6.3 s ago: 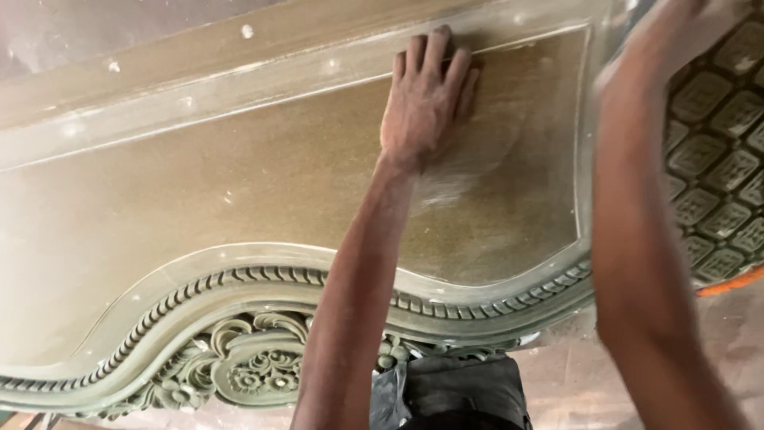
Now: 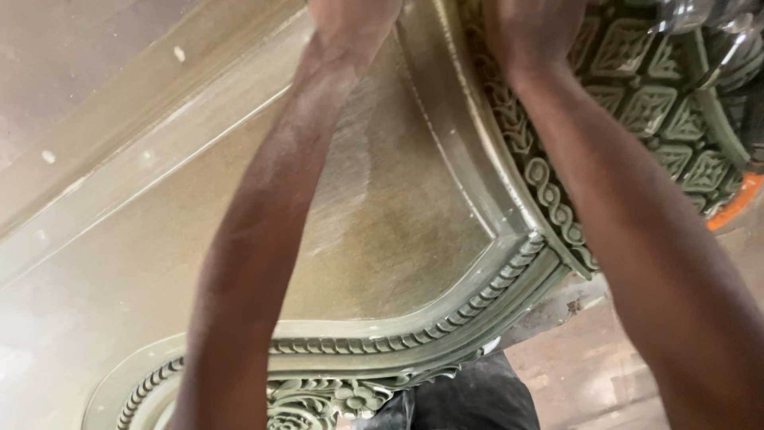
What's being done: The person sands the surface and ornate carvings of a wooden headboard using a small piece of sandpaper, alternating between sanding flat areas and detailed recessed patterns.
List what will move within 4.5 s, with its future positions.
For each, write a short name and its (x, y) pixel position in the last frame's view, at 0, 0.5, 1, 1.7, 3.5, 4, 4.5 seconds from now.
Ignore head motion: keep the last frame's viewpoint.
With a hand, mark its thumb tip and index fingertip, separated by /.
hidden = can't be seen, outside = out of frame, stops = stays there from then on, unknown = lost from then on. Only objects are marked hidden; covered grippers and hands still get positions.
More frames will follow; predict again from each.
small dark piece of sandpaper: hidden (302, 186) outside outside hidden outside hidden

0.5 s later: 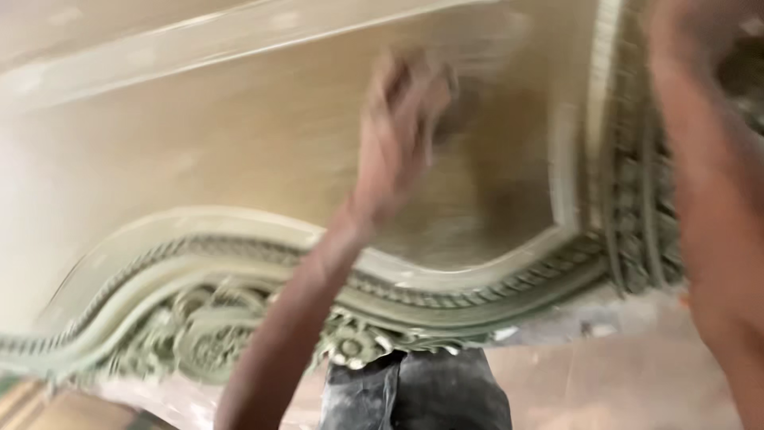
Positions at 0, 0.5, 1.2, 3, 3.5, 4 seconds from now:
small dark piece of sandpaper: (450, 84) (202, 320) outside hidden outside hidden
left hand: (435, 91)/(442, 65) (182, 332)/(179, 314) unknown

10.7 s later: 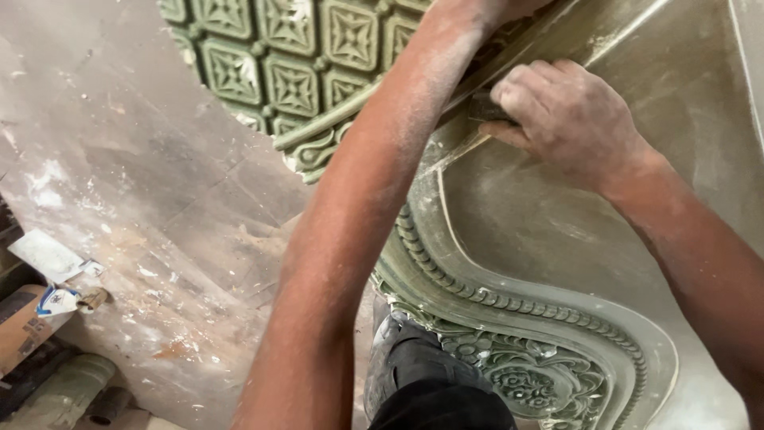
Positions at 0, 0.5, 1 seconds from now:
small dark piece of sandpaper: (489, 107) (462, 129) (486, 116)
right hand: (479, 139)/(502, 96) (461, 150)/(461, 105) (410, 153)/(406, 147)

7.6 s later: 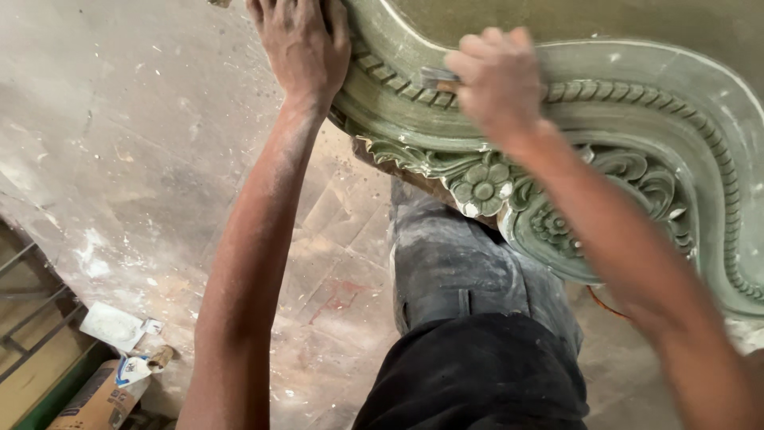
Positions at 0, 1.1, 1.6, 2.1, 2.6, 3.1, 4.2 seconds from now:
small dark piece of sandpaper: (439, 78) (724, 116) (741, 246) (739, 261) (741, 258) (761, 270) (762, 276)
left hand: (334, 2)/outside (609, 133)/(621, 99) (713, 158)/(727, 127) (711, 155)/(729, 127) (714, 155)/(739, 129) (703, 154)/(727, 127) (706, 155)/(733, 127)
right hand: (447, 67)/(470, 83) (715, 131)/(732, 121) (745, 258)/(752, 259) (742, 269)/(752, 277) (748, 266)/(749, 267) (757, 265)/outside outside

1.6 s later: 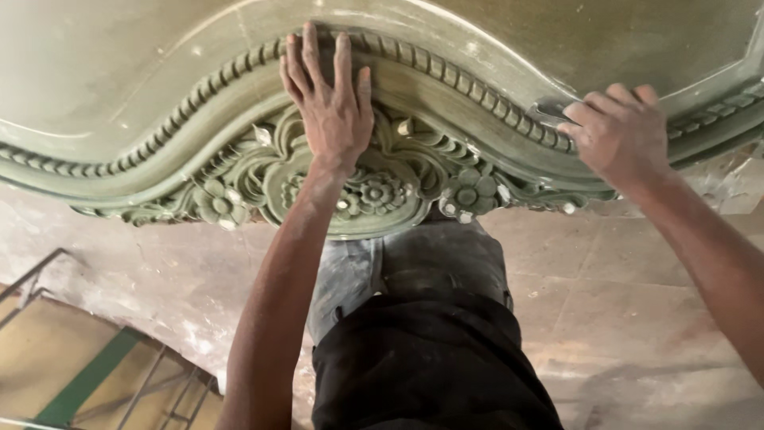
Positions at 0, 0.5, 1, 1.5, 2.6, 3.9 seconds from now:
small dark piece of sandpaper: (550, 111) (573, 125) (563, 123) (575, 129) (594, 131) (652, 133)
left hand: (362, 70)/(343, 37) (356, 69)/(337, 37) (358, 67)/(340, 35) (354, 71)/(337, 38) (356, 70)/(339, 35) (589, 148)/(593, 98)
right hand: (559, 123)/(573, 118) (578, 133)/(599, 135) (574, 129)/(579, 128) (570, 125)/(581, 129) (598, 114)/(598, 121) (676, 116)/(702, 115)

